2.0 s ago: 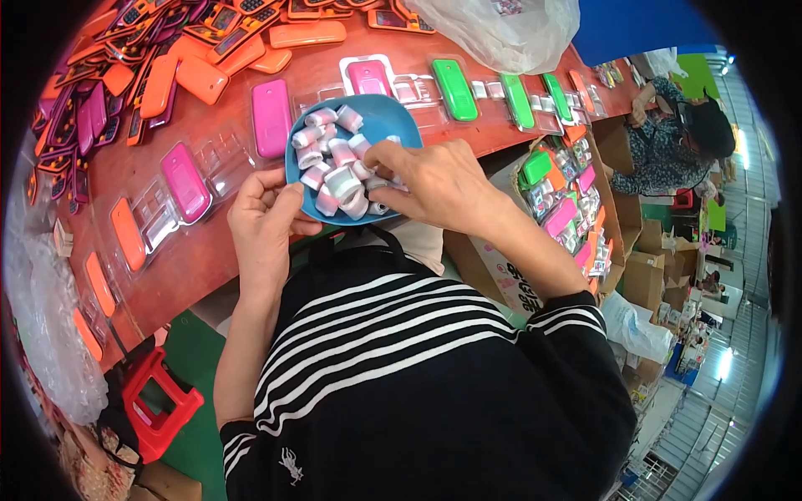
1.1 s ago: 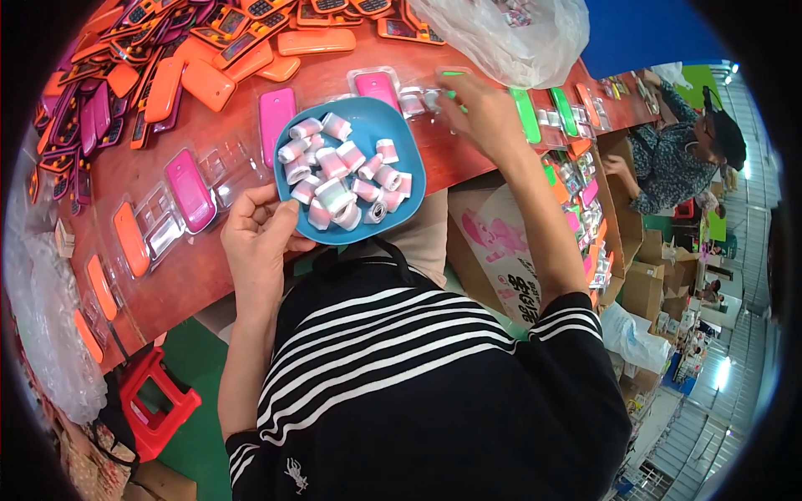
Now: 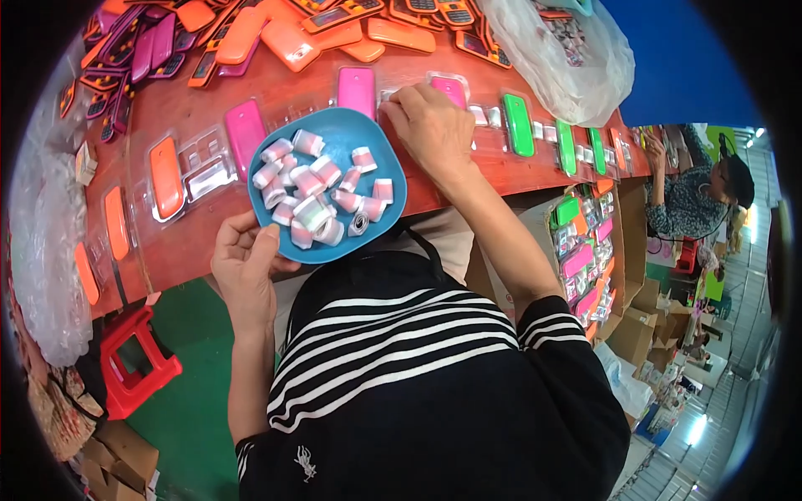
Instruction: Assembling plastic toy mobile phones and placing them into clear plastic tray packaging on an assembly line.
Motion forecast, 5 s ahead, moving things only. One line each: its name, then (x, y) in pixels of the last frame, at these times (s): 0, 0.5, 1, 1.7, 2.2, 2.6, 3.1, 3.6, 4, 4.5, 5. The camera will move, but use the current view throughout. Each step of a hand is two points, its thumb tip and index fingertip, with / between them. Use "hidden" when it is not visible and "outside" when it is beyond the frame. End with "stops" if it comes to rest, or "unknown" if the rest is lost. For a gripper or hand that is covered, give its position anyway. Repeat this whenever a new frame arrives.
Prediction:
blue plastic bowl: (327, 184) (331, 170) (334, 171) (334, 169) (292, 212) (259, 231) (263, 217) (263, 210) (243, 195) (303, 152) (409, 94)
pink and white candy roll: hidden hidden (398, 115) (410, 101) (412, 102) (413, 103) (415, 104) (415, 104) (415, 104) (415, 104) hidden
pink and white candy roll: hidden hidden hidden (370, 145) (314, 129) (283, 127) (262, 130) hidden hidden hidden hidden
left hand: (267, 227)/(265, 211) (280, 208)/(277, 195) (276, 210)/(273, 197) (275, 208)/(271, 195) (240, 261)/(235, 247) (218, 286)/(212, 272) (221, 269)/(217, 254) (227, 260)/(222, 244) (205, 255)/(201, 242) (254, 198)/(252, 166) (365, 110)/(361, 91)
right hand: (387, 103)/(399, 102) (354, 185)/(352, 165) (412, 119)/(417, 113) (421, 119)/(420, 104) (322, 127)/(318, 116) (278, 120)/(273, 115) (265, 184)/(254, 171) (243, 224)/(233, 208) (266, 172)/(256, 161) (522, 32)/(517, 26) (514, 15)/(515, 8)

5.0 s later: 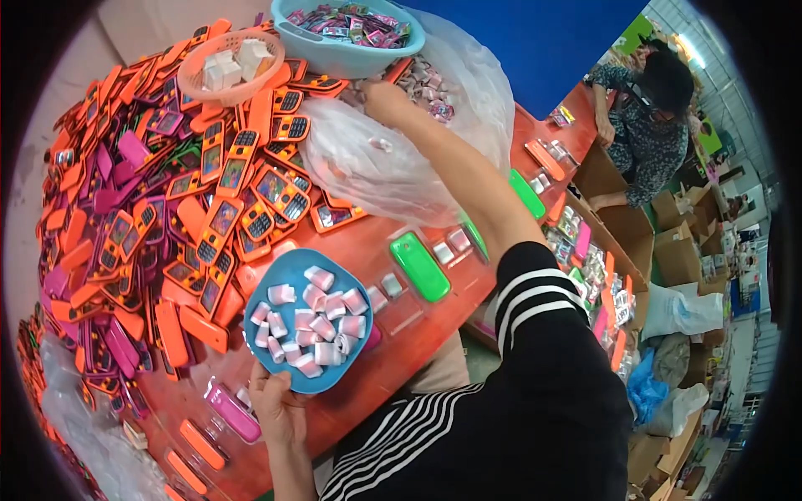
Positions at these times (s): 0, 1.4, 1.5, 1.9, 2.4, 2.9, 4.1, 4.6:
blue plastic bowl: (308, 321) (344, 255) (345, 248) (335, 261) (286, 357) (271, 440) (271, 465) (275, 478)
green and white candy roll: hidden hidden hidden hidden hidden hidden (261, 456) (213, 440)
left hand: (283, 374)/(274, 341) (308, 298)/(303, 272) (308, 292)/(303, 267) (308, 306)/(300, 277) (275, 411)/(261, 376) (273, 487)/(255, 462) outside/(263, 485) outside/(270, 498)
right hand: (362, 102)/(360, 91) (379, 106)/(372, 89) (379, 98)/(376, 83) (328, 253)/(303, 217) (278, 318)/(267, 306) (241, 445)/(227, 434) (267, 457)/(248, 448) (211, 446)/(209, 432)

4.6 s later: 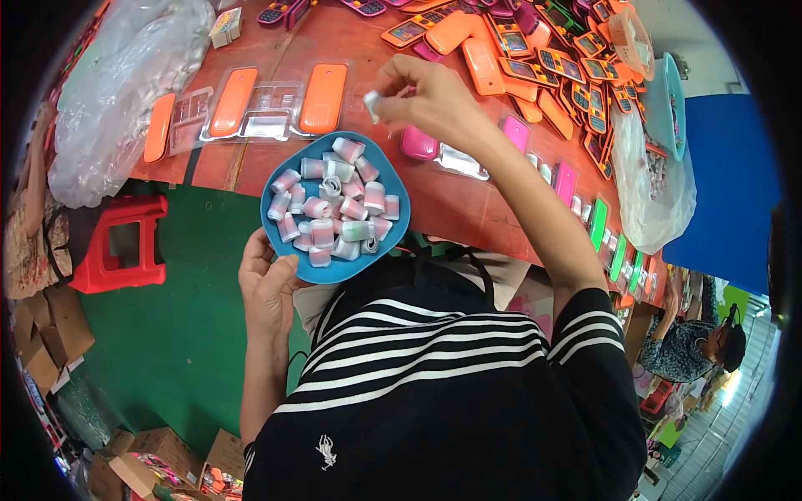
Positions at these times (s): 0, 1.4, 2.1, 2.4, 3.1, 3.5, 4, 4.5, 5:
blue plastic bowl: (335, 207) (347, 216) (337, 207) (336, 206) (338, 207) (274, 196) (332, 226) (354, 196) (354, 196)
green and white candy roll: (373, 105) (355, 93) stops
green and white candy roll: hidden hidden hidden hidden hidden (271, 148) (318, 136) (355, 141) (342, 156)
crumpled candy roll: hidden hidden hidden hidden hidden hidden (317, 153) (338, 154) (323, 161)
left hand: (287, 256)/(280, 221) (297, 260)/(292, 224) (294, 253)/(284, 222) (293, 254)/(286, 224) (294, 251)/(285, 216) (247, 250)/(240, 223) (292, 259)/(290, 229) (282, 221)/(260, 204) (325, 170)/(318, 150)
right hand: (372, 104)/(381, 98) (389, 166)/(371, 153) (399, 96)/(390, 90) (398, 89)/(385, 88) (337, 169)/(334, 147) (262, 129)/(269, 138) (316, 114)/(306, 124) (361, 118)/(338, 127) (347, 148)/(331, 141)

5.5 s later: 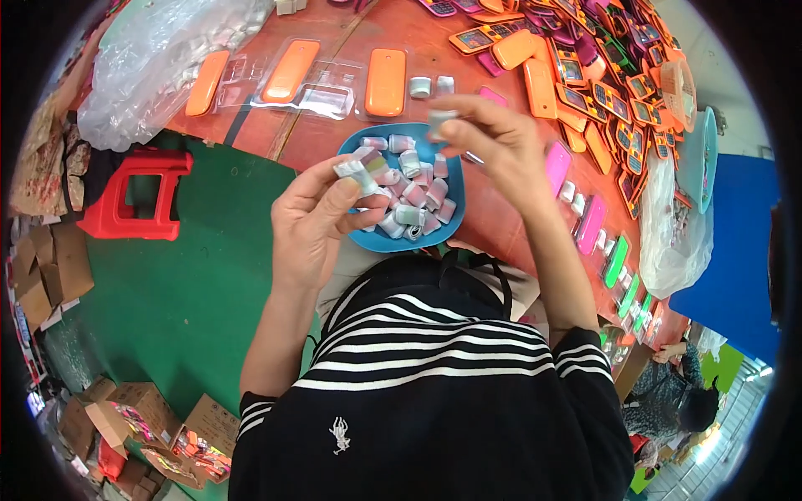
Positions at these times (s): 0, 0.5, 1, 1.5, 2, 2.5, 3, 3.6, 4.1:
blue plastic bowl: (400, 188) (400, 188) (400, 188) (400, 188) (400, 188) (400, 188) (400, 188) (383, 187) (335, 181)
green and white candy roll: (441, 124) (407, 146) (376, 82) (345, 75) (318, 71) stops
crumpled candy roll: (357, 175) (379, 162) (308, 156) (321, 188) (356, 188) hidden hidden hidden hidden
left hand: (341, 180)/(351, 155) (371, 181)/(378, 158) (302, 163)/(303, 144) (328, 201)/(313, 183) (348, 193)/(344, 179) (356, 190)/(345, 159) (354, 203)/(337, 190) (332, 216)/(328, 186) (290, 222)/(285, 192)
right hand: (445, 126)/(431, 108) (388, 174)/(384, 140) (377, 87)/(370, 70) (319, 71)/(326, 65) (370, 92)/(368, 83) (402, 144)/(405, 132) (334, 68)/(349, 66) (350, 78)/(361, 71) (363, 167)/(362, 141)

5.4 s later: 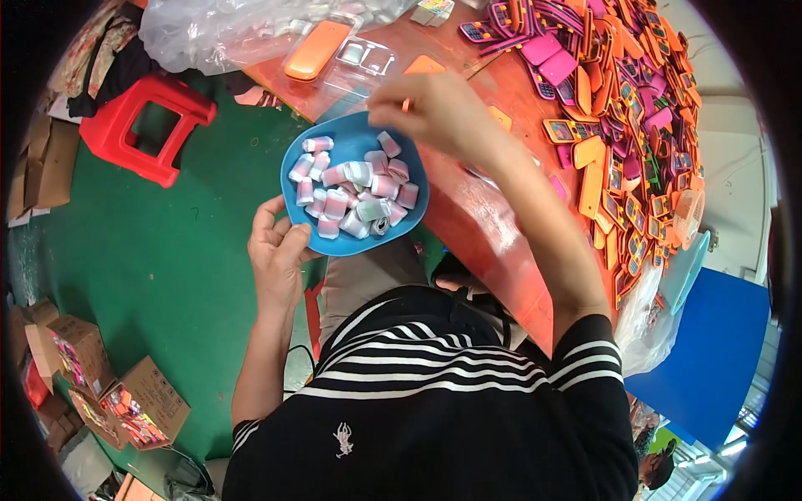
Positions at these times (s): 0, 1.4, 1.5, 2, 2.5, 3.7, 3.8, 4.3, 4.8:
blue plastic bowl: (355, 183) (370, 193) (371, 193) (384, 197) (588, 250) hidden hidden hidden hidden
stack of colorful cards: (432, 11) (432, 11) (432, 11) (432, 11) (432, 11) (432, 11) (432, 11) (432, 11) (416, 11)
left hand: (302, 224)/(292, 195) (305, 228)/(295, 198) (305, 227)/(295, 198) (305, 213)/(302, 182) (532, 249)/(529, 203) (595, 429)/(599, 423) (570, 425)/(575, 422) (491, 45)/(481, 40) (413, 4)/outside
right hand: (379, 116)/(375, 106) (463, 112)/(457, 109) (455, 108)/(451, 103) (459, 103)/(452, 92) (599, 263)/(580, 251) (551, 314)/(555, 307) (549, 319)/(554, 311) (538, 316)/(536, 312) (536, 317)/(536, 315)

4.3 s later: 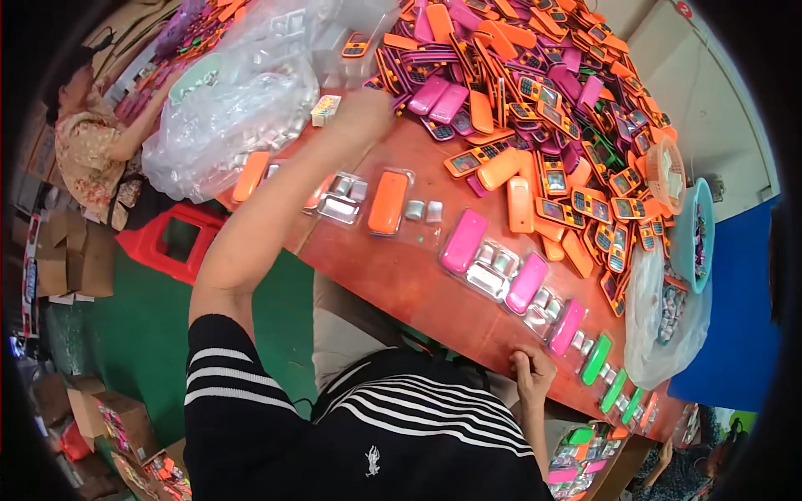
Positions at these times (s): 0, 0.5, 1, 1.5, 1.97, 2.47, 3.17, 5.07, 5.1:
stack of colorful cards: (326, 110) (330, 110) (333, 108) (337, 102) (333, 240) (274, 263) (304, 267) (415, 298) (417, 299)
left hand: (381, 116)/(375, 115) (327, 104)/(317, 95) (333, 105)/(323, 103) (339, 97)/(340, 95) (325, 229)/(339, 220) (271, 253)/(275, 247) (304, 264)/(306, 255) (417, 299)/(423, 291) (419, 300)/(425, 291)
right hand: (517, 352)/(515, 348) (515, 353)/(516, 351) (516, 349)/(516, 348) (513, 346)/(515, 341) (340, 232)/(347, 226) (289, 192)/(285, 185) (322, 257)/(325, 251) (472, 289)/(473, 283) (487, 285)/(490, 278)

